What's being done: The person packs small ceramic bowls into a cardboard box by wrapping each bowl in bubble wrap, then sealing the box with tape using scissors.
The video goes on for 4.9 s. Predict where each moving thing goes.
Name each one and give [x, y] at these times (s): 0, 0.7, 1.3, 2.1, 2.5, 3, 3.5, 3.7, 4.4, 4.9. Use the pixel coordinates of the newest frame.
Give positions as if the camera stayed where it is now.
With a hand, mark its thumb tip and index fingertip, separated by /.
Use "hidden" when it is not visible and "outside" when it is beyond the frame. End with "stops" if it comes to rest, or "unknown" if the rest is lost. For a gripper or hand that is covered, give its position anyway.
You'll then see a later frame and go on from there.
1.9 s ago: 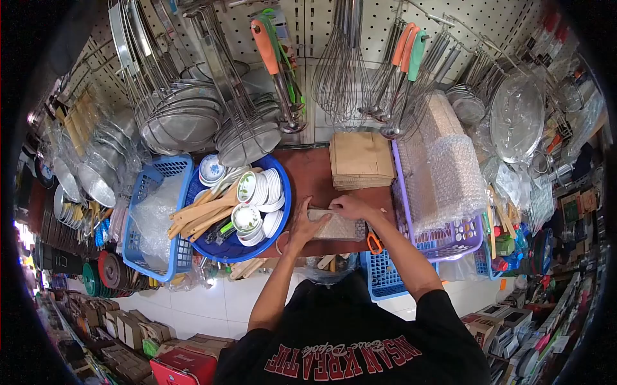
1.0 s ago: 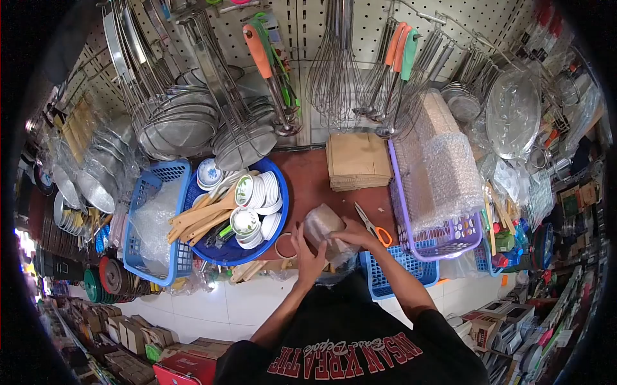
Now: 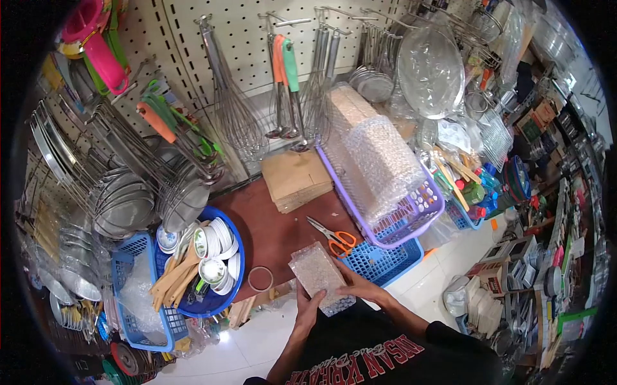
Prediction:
bubble-wrapped small box: [320, 277] [429, 239] [417, 186] [390, 185] [387, 184] [386, 185] [396, 186] [401, 188] hidden hidden
left hand: [325, 293]/[305, 274] [425, 266]/[396, 239] [424, 201]/[407, 206] [417, 209]/[393, 205] [416, 211]/[397, 204] [414, 212]/[400, 206] [421, 211]/[416, 208] [431, 225]/[432, 223] [307, 251]/[309, 245] [281, 207]/[275, 201]
right hand: [333, 292]/[331, 258] [440, 253]/[428, 227] [425, 192]/[416, 181] [392, 191]/[381, 186] [387, 192]/[379, 183] [388, 193]/[384, 192] [401, 196]/[403, 184] [416, 200]/[417, 196] [315, 237]/[311, 236] [300, 187]/[300, 192]

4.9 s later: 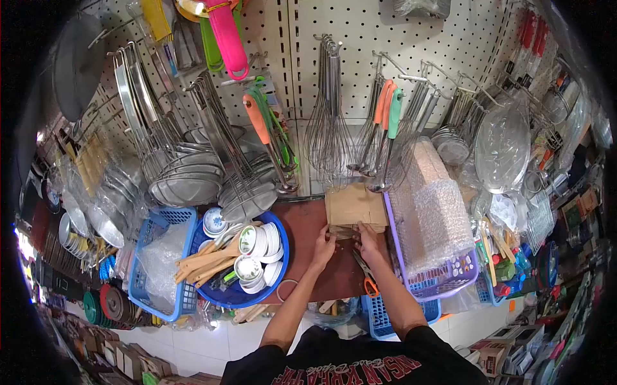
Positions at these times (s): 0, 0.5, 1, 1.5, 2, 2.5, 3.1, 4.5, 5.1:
small brown cardboard box: [355, 206] [339, 234] [345, 274] [340, 282] [339, 279] stops
left hand: [335, 234]/[331, 226] [324, 253]/[322, 246] [321, 292]/[316, 279] [323, 298]/[310, 279] [327, 296]/[309, 276] [327, 296]/[323, 275] [324, 292]/[321, 274] [301, 297]/[296, 289] [298, 300]/[295, 295]
right hand: [358, 221]/[356, 226] [349, 260]/[350, 261] [351, 282]/[371, 256] [343, 294]/[351, 261] [343, 292]/[353, 265] [344, 296]/[361, 264] [352, 287]/[354, 269] [355, 282]/[355, 270] [352, 279]/[354, 265]

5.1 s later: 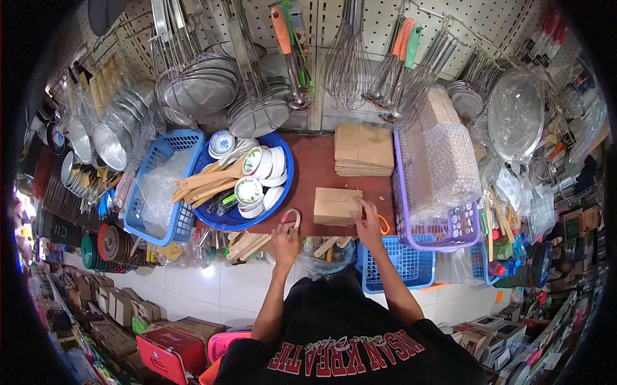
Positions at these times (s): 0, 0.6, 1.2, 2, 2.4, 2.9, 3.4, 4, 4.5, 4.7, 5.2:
roll of clear tape: [291, 219] [317, 219] [337, 233] [340, 242] [339, 247] [333, 249] [336, 248] [335, 250] [356, 234] [353, 235] [346, 233]
left hand: [296, 229]/[293, 225] [320, 235]/[318, 227] [343, 255]/[343, 249] [348, 267]/[343, 258] [347, 275]/[341, 263] [332, 273]/[333, 261] [337, 274]/[342, 268] [336, 278]/[344, 270] [349, 258]/[350, 247] [344, 256]/[343, 249] [341, 252]/[340, 247]
right hand: [354, 212]/[358, 198] [345, 222]/[343, 207] [346, 255]/[340, 240] [349, 270]/[342, 258] [348, 277]/[342, 266] [343, 281]/[339, 271] [352, 273]/[347, 267] [351, 271]/[346, 266] [363, 249]/[360, 228] [358, 253]/[357, 226] [349, 256]/[346, 232]

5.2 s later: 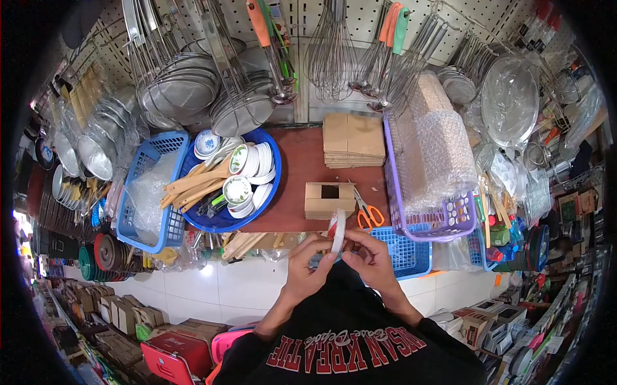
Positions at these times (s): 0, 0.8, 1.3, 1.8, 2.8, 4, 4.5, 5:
roll of clear tape: [337, 233] [345, 241] [357, 253] [343, 250] [304, 229] [286, 203] [299, 205] [314, 216]
left hand: [334, 252]/[332, 247] [348, 267]/[344, 261] [360, 278]/[357, 270] [345, 275]/[343, 252] [314, 255]/[311, 231] [293, 230]/[293, 207] [307, 230]/[306, 209] [326, 234]/[327, 211]
right hand: [342, 256]/[338, 231] [350, 268]/[347, 254] [362, 274]/[360, 261] [348, 271]/[342, 245] [318, 253]/[313, 244] [296, 227]/[292, 219] [311, 225]/[311, 216] [336, 226]/[337, 217]

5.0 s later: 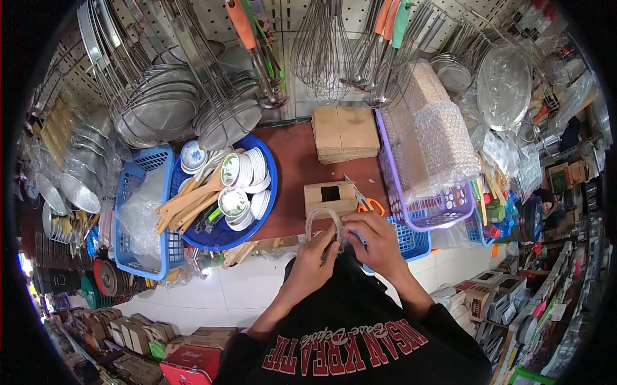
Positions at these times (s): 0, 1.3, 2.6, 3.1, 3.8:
roll of clear tape: [324, 228] [322, 246] [315, 248] [304, 231] [318, 223]
orange-handled scissors: [363, 199] [363, 199] [361, 200] [368, 226] [372, 233]
left hand: [338, 245]/[336, 221] [329, 250]/[320, 232] [316, 248]/[318, 247] [290, 223]/[295, 222] [306, 210]/[311, 211]
right hand: [347, 235]/[348, 227] [336, 243]/[339, 239] [366, 210]/[369, 202] [367, 233]/[368, 219] [393, 249]/[392, 220]

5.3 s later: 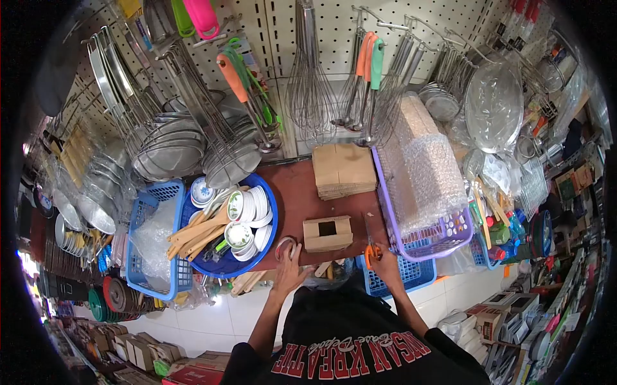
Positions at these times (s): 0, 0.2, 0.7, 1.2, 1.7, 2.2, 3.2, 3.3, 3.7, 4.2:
orange-handled scissors: [370, 243] [368, 238] [362, 231] stops
left hand: [313, 268]/[298, 242] [312, 266]/[297, 240] [320, 264]/[292, 237] [351, 262]/[323, 219] [319, 238]/[310, 218] [312, 237]/[312, 232] [312, 244]/[311, 235] stops
right hand: [370, 256]/[374, 244] [368, 249]/[372, 237] [365, 243]/[370, 232] [352, 254]/[345, 250] [359, 236]/[359, 236] [345, 238]/[344, 237] [318, 233]/[321, 230] [319, 231]/[321, 229] [319, 231]/[320, 225] [318, 228]/[322, 214]

